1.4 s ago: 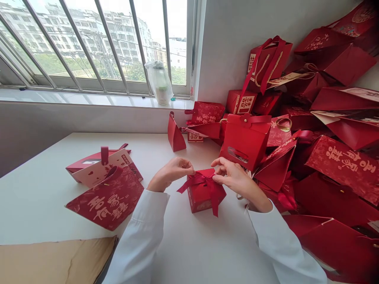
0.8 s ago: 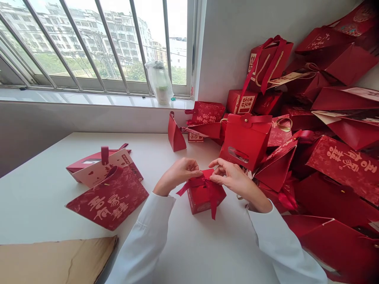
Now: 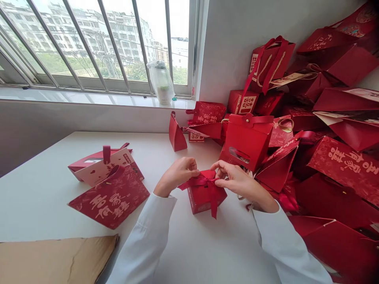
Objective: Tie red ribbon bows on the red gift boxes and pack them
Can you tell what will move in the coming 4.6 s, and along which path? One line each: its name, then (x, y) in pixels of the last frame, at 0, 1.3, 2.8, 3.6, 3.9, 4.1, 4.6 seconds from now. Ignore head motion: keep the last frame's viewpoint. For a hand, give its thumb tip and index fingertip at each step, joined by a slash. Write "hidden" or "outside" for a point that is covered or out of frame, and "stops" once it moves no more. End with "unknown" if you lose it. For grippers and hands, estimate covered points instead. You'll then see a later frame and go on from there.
left hand: (201, 172)/(194, 174) (194, 192)/(202, 193) (205, 182)/(203, 190) (217, 180)/(211, 184) (216, 178)/(211, 184) (215, 179)/(211, 184) (206, 173)/(197, 181)
right hand: (218, 182)/(211, 174) (219, 177)/(214, 168) (216, 176)/(213, 164) (221, 182)/(213, 163) (218, 180)/(211, 162) (218, 180)/(210, 162) (220, 176)/(211, 167)

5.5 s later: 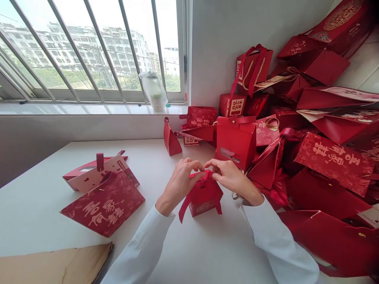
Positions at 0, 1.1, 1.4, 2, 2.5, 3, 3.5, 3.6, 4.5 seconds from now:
left hand: (205, 173)/(203, 177) (198, 173)/(195, 179) (192, 170)/(188, 177) (194, 171)/(194, 174) (197, 170)/(197, 175) (200, 169)/(196, 176) (200, 169)/(187, 176) (200, 170)/(186, 176) (209, 178)/(205, 184)
right hand: (215, 174)/(204, 169) (215, 174)/(206, 171) (217, 174)/(207, 170) (216, 176)/(205, 168) (211, 175)/(208, 177) (210, 175)/(210, 177) (210, 176)/(212, 180) (211, 176)/(214, 181) (211, 174)/(213, 178)

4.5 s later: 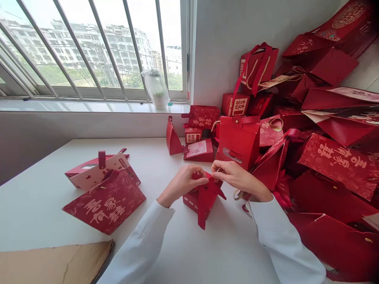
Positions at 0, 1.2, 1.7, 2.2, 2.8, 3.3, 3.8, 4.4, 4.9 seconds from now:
small red gift box with ribbon bow: (202, 195) (202, 196) (204, 194) (201, 193) (193, 201) stops
left hand: (210, 178)/(207, 184) (212, 175)/(207, 184) (209, 170)/(204, 179) (207, 167)/(201, 176) (194, 174)/(189, 179) (194, 183)/(186, 186) (192, 184)/(188, 185) (189, 188)/(186, 184) (191, 187)/(187, 186)
right hand: (213, 173)/(215, 178) (213, 184)/(210, 178) (214, 172)/(208, 170) (211, 168)/(207, 163) (208, 184)/(199, 183) (200, 185)/(212, 191) (202, 190)/(205, 195) (201, 185)/(213, 191) (202, 186)/(206, 192)

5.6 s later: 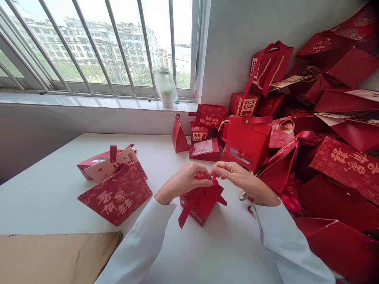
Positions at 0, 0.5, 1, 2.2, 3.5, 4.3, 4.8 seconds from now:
left hand: (214, 182)/(209, 186) (211, 174)/(206, 182) (213, 175)/(208, 182) (210, 185)/(206, 189) (202, 177)/(200, 182) (205, 180)/(201, 185) (211, 179)/(203, 182)
right hand: (213, 170)/(214, 179) (210, 181)/(208, 182) (213, 179)/(212, 185) (219, 179)/(218, 183) (221, 185)/(218, 175) (207, 186)/(206, 185) (206, 186)/(205, 185)

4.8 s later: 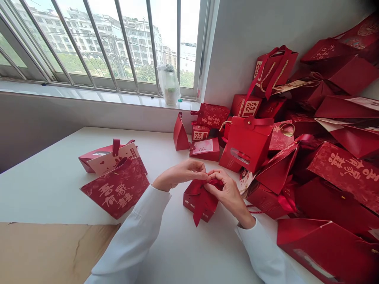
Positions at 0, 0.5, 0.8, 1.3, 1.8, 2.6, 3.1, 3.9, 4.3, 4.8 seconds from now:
small red gift box with ribbon bow: (201, 198) (201, 198) (201, 198) (201, 198) (201, 198) (205, 197) (205, 198) (207, 199) (206, 199) (208, 195)
left hand: (211, 177)/(203, 180) (209, 174)/(201, 177) (212, 176)/(204, 178) (206, 188)/(207, 177) (200, 180)/(208, 174) (192, 179)/(198, 175) (194, 176)/(197, 171) (195, 177)/(199, 177) (195, 176)/(197, 173) (193, 181)/(196, 173)
right hand: (206, 184)/(205, 183) (206, 185)/(206, 184) (206, 186)/(205, 184) (206, 184)/(205, 184) (206, 184)/(206, 184) (206, 185)/(206, 184) (220, 174)/(219, 175) (220, 181)/(221, 178) (219, 181)/(219, 179) (222, 174)/(220, 173)

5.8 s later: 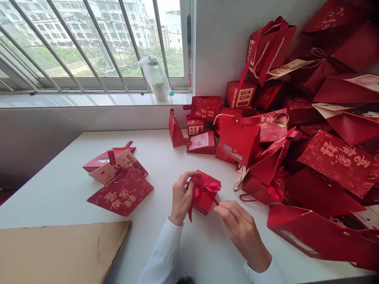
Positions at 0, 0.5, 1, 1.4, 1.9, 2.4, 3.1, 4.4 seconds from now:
right hand: (227, 213)/(212, 212) (218, 208)/(213, 204) (210, 187)/(208, 190) (211, 190)/(211, 186) (212, 195)/(203, 194) (211, 197)/(202, 190) (218, 179)/(222, 178) (215, 180)/(213, 185)

